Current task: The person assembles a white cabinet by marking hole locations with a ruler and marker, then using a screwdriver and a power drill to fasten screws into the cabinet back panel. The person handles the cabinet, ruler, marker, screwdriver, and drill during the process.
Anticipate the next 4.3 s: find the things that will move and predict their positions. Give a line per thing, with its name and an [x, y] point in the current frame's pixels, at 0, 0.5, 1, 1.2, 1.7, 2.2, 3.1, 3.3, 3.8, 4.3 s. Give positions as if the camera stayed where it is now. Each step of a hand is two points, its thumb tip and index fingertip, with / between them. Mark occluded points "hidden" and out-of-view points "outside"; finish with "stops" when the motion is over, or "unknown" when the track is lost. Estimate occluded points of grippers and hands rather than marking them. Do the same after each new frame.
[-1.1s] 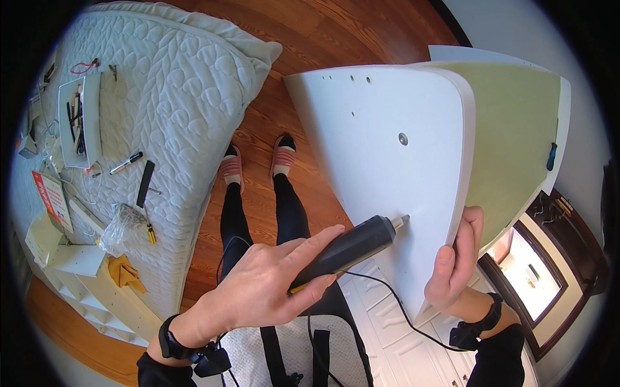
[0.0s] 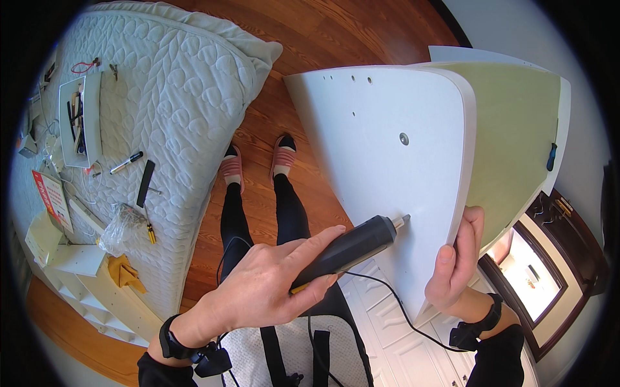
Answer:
black and yellow handheld power drill: [343, 252] [343, 252] [343, 252] [344, 251] [344, 251] [344, 252] [345, 252] [344, 252] [276, 217] [155, 164]
left hand: [326, 282]/[336, 228] [326, 282]/[336, 228] [328, 283]/[337, 228] [328, 284]/[336, 229] [327, 283]/[336, 228] [328, 282]/[336, 229] [327, 283]/[336, 230] [326, 283]/[335, 229] [259, 256]/[247, 220] [141, 192]/[128, 181]

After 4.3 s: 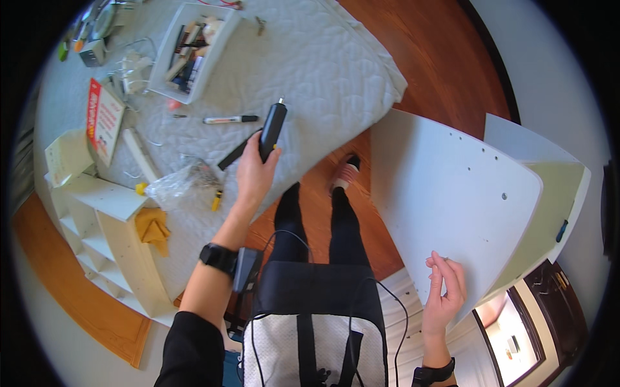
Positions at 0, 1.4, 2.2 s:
black and yellow handheld power drill: [272, 132] [271, 92] [271, 92]
left hand: [277, 149]/[261, 133] [427, 367]/[432, 360] [516, 303]/[518, 299]
right hand: [437, 268]/[436, 253] [427, 356]/[416, 353] [350, 378]/[346, 379]

